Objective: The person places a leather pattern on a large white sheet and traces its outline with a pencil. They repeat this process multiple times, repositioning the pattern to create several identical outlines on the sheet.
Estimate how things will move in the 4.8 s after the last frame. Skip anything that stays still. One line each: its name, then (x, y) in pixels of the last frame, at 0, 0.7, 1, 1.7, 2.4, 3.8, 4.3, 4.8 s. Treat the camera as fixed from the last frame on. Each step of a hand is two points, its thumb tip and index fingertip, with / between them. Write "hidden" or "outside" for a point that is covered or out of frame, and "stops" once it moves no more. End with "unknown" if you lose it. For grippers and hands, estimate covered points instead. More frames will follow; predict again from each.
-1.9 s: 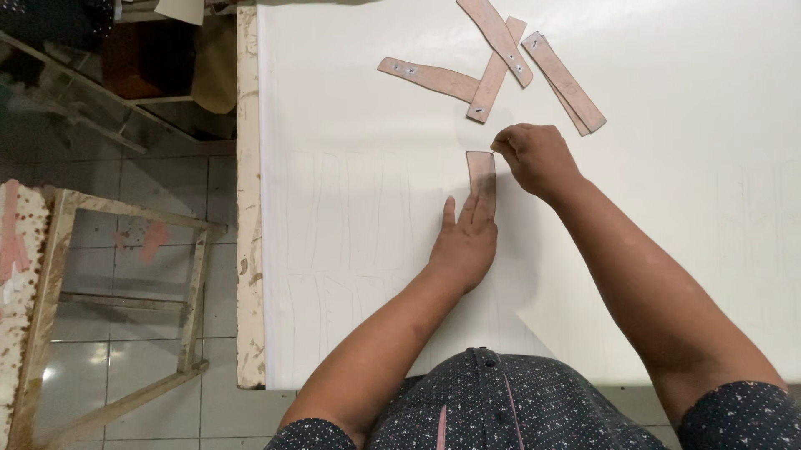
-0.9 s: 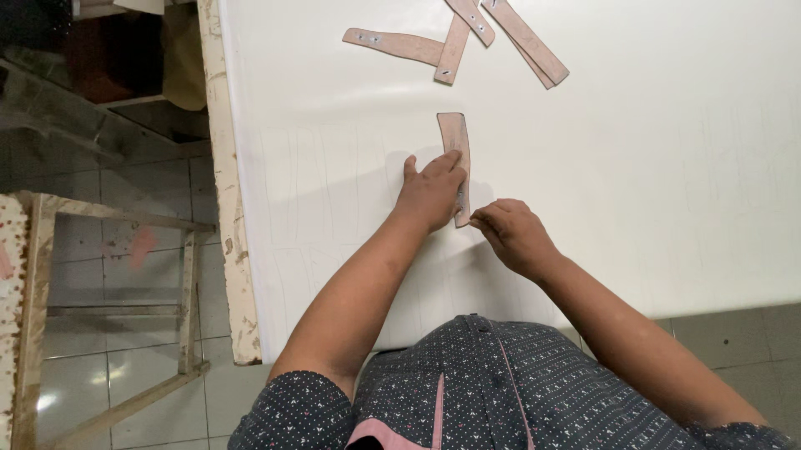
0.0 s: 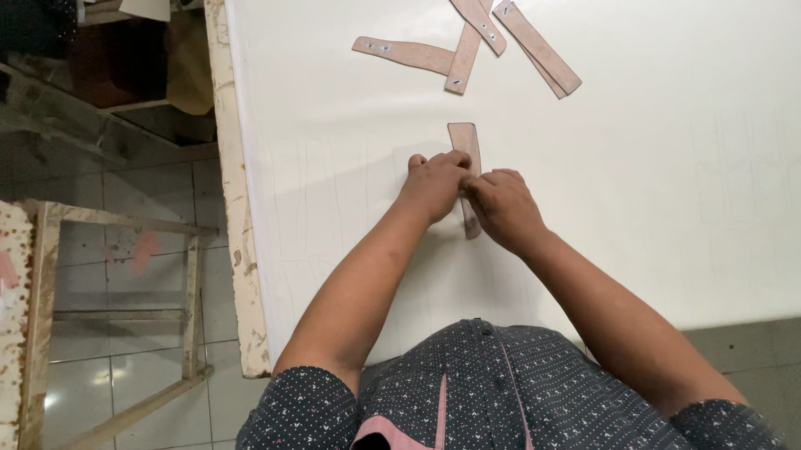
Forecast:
tapered tan leather pattern: (468, 179) (466, 180) (462, 178) (429, 153) (486, 180) stops
thin yellow pencil: (468, 184) (479, 204) (476, 217) (496, 202) (513, 189) (512, 199) (510, 202) (500, 160)
left hand: (456, 187)/(468, 187) (460, 200)/(464, 183) (456, 195)/(462, 179) (433, 186)/(409, 163) (472, 218)/(470, 174) (476, 226)/(476, 187) (477, 226)/(476, 189) (495, 224)/(483, 192)
right hand: (469, 195)/(465, 188) (482, 209)/(483, 205) (480, 220)/(480, 215) (531, 205)/(516, 201) (499, 196)/(500, 200) (504, 210)/(500, 191) (503, 212)/(499, 192) (504, 167)/(503, 166)

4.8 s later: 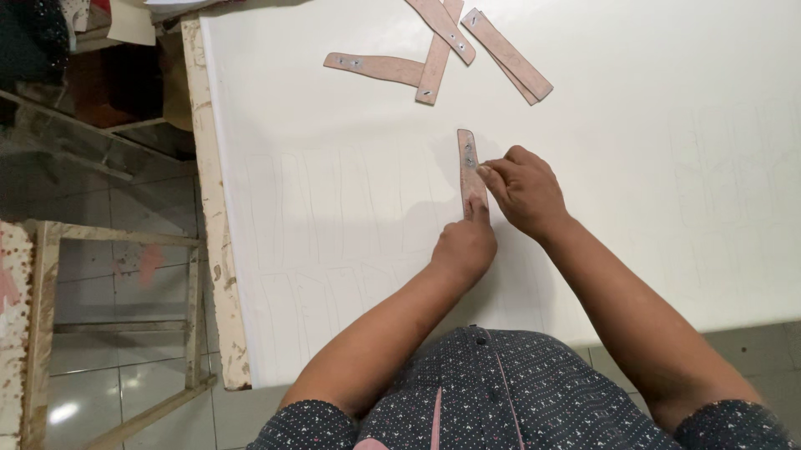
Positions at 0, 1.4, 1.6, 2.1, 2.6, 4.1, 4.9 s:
thin yellow pencil: (483, 166) (465, 129) (474, 134) (499, 219) (502, 243) (497, 169) (486, 161)
left hand: (481, 230)/(470, 198) (474, 222)/(476, 194) (474, 226)/(478, 205) (476, 233)/(480, 197) (475, 232)/(478, 191) (470, 209)/(474, 200) (468, 213)/(474, 201)
right hand: (487, 173)/(488, 172) (467, 129)/(466, 129) (476, 133)/(477, 134) (500, 220)/(503, 217) (503, 244)/(505, 242) (497, 167)/(500, 163) (485, 159)/(487, 159)

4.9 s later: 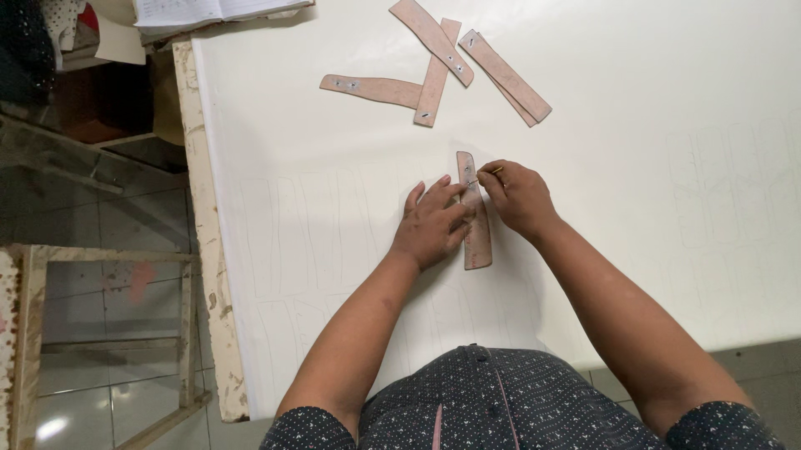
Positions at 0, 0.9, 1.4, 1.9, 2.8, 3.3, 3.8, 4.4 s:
tapered tan leather pattern: (473, 211) (502, 160) (478, 199) (482, 197) (485, 195) (487, 194) (489, 195) (488, 201)
thin yellow pencil: (483, 176) (498, 187) (506, 192) hidden hidden (510, 186) hidden hidden
left hand: (466, 228)/(471, 216) (460, 226)/(451, 178) (452, 227)/(440, 181) (483, 240)/(468, 187) (484, 238)/(471, 190) (490, 236)/(486, 206) (489, 239)/(485, 201) (491, 246)/(485, 203)
right hand: (482, 175)/(484, 174) (525, 173)/(518, 171) (490, 204)/(498, 182) (498, 231)/(497, 185) (496, 231)/(498, 184) (501, 192)/(504, 185) (505, 193)/(503, 167) (503, 205)/(499, 173)

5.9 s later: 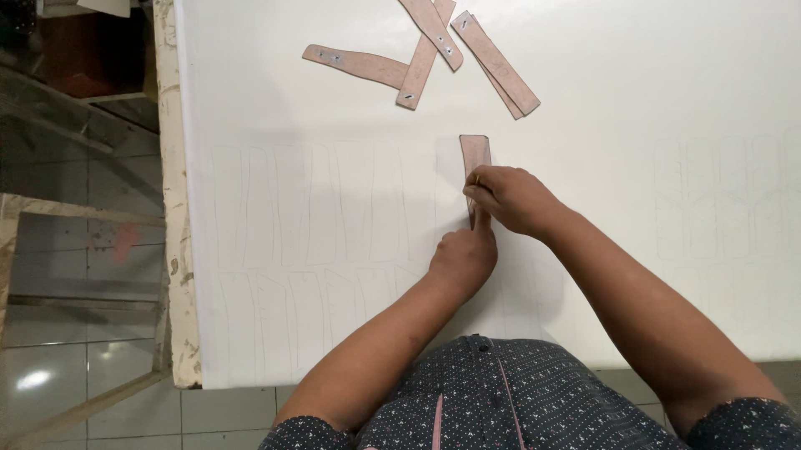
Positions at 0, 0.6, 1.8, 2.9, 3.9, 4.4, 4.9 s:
tapered tan leather pattern: (478, 194) (477, 191) (479, 195) (480, 195) (478, 195) (476, 193) (464, 161)
thin yellow pencil: (473, 181) (466, 139) (498, 215) (483, 234) (494, 234) (511, 238) (545, 207)
left hand: (485, 236)/(473, 201) (478, 237)/(476, 227) (469, 227)/(479, 210) (468, 222)/(478, 210) (471, 213)/(473, 199) (492, 225)/(475, 181) (443, 192)/(438, 183)
right hand: (469, 190)/(471, 192) (465, 140)/(465, 141) (501, 218)/(502, 215) (483, 244)/(483, 242) (497, 238)/(498, 231) (517, 229)/(516, 231) (539, 211)/(520, 215)

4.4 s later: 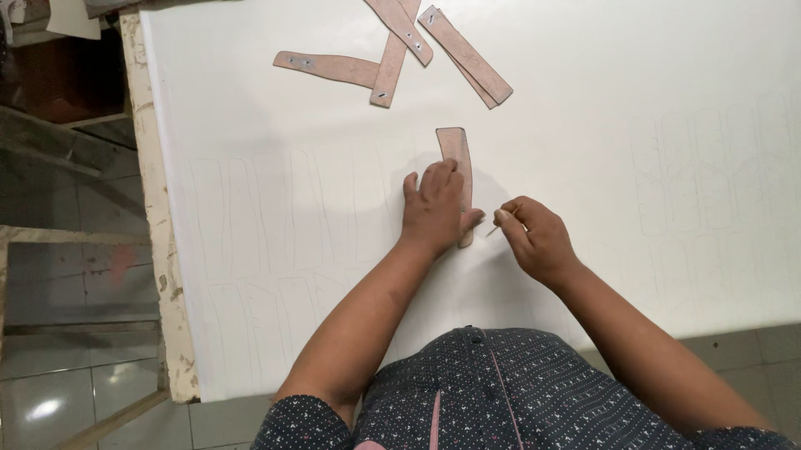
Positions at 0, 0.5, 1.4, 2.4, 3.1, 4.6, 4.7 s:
tapered tan leather pattern: (459, 185) (445, 155) (488, 188) stops
thin yellow pencil: (497, 226) (528, 193) (511, 207) (510, 212) (512, 211) (481, 122) (482, 120)
left hand: (477, 215)/(457, 173) (426, 187)/(421, 178) (477, 223)/(476, 186) (475, 223)/(476, 192) (478, 224)/(477, 192) (490, 229)/(493, 194) (491, 228)/(493, 191)
right hand: (501, 216)/(501, 219) (523, 197)/(505, 203) (505, 215)/(504, 199) (503, 220)/(501, 198) (505, 221)/(502, 200) (483, 122)/(484, 120) (485, 121)/(486, 121)

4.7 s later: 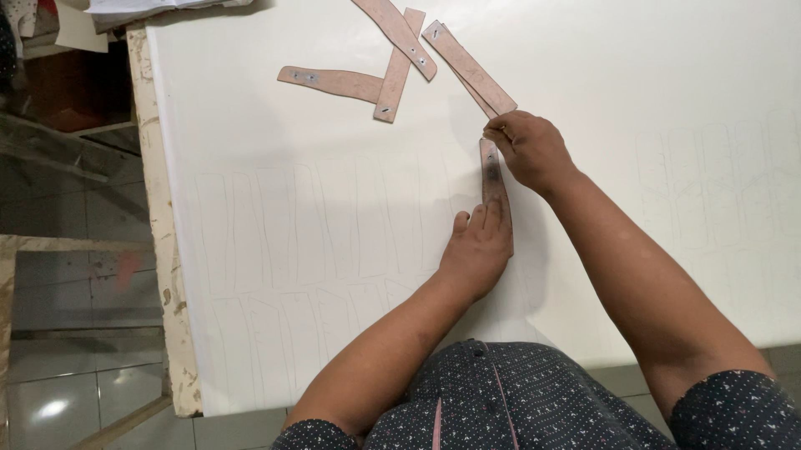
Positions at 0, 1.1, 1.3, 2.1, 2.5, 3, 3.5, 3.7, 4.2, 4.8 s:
tapered tan leather pattern: (493, 195) (496, 200) (496, 200) (496, 201) (496, 203) (496, 202) (497, 201) (496, 199) (498, 189) (523, 193)
thin yellow pencil: (488, 131) (520, 253) (509, 260) (497, 216) (514, 164) (508, 152) (508, 165) (528, 169) (529, 184) (550, 178)
left hand: (497, 240)/(499, 202) (489, 249)/(495, 208) (488, 246)/(494, 208) (482, 215)/(493, 215) (488, 226)/(491, 215) (489, 222)/(493, 209) (488, 220)/(495, 204) (488, 222)/(494, 201) (481, 220)/(473, 181) (463, 224)/(453, 188)
right hand: (491, 133)/(492, 132) (523, 260)/(526, 255) (509, 266)/(509, 257) (499, 228)/(497, 223) (515, 164)/(514, 161) (504, 151)/(506, 153) (506, 165)/(508, 165) (529, 167)/(524, 172) (507, 188)/(508, 190) (533, 192)/(543, 179)

